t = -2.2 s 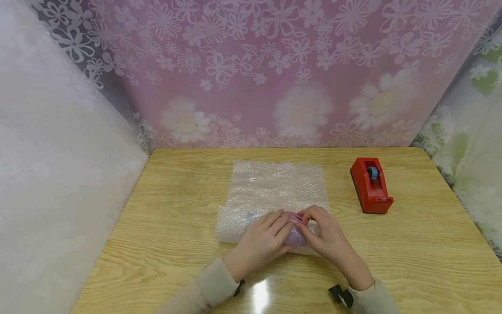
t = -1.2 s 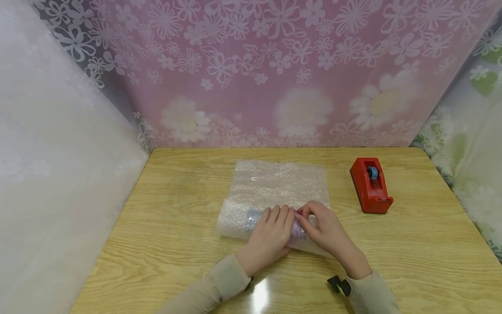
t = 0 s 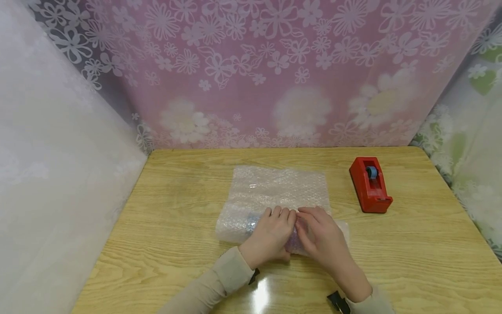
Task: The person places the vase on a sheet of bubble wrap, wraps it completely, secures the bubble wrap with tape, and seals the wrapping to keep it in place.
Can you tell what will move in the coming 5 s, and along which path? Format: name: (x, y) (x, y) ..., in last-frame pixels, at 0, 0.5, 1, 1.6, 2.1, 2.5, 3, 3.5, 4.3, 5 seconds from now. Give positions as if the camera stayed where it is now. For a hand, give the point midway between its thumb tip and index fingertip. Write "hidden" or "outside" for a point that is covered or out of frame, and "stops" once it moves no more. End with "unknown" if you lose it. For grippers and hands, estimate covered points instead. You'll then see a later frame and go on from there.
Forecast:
right hand: (302, 220) (297, 235) (299, 235) (298, 237) (296, 236) (296, 235) (294, 236) stops

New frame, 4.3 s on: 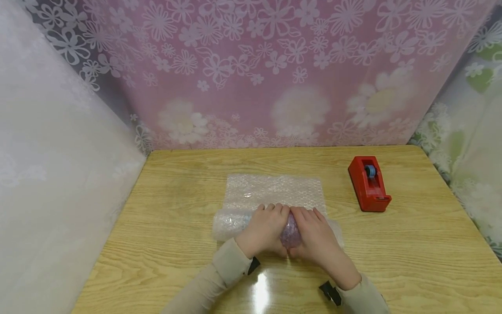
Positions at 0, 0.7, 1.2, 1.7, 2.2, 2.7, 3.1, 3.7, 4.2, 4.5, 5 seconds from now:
sheet of bubble wrap: (276, 213) (277, 216) (276, 219) (276, 221) stops
left hand: (292, 232) (291, 235) (292, 238) (292, 240) (292, 239) (289, 243) (288, 246) (290, 245) (290, 243) (291, 241) (293, 234)
right hand: (292, 230) (292, 232) (293, 235) (295, 236) (294, 235) (291, 240) (292, 244) (292, 242) (294, 241) stops

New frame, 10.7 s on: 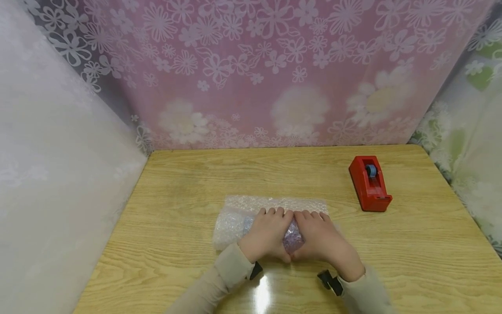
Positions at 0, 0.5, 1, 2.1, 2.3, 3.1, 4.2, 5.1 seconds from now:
purple and blue vase: (279, 233) (279, 230) (279, 229) (280, 229) (279, 228) (279, 227) (279, 226) (279, 222)
left hand: (296, 237) (297, 235) (296, 233) (296, 232) (296, 231) (295, 228) (293, 227) (293, 225)
right hand: (297, 234) (296, 234) (298, 234) (296, 231) (295, 228) (296, 227) (294, 226) (292, 223)

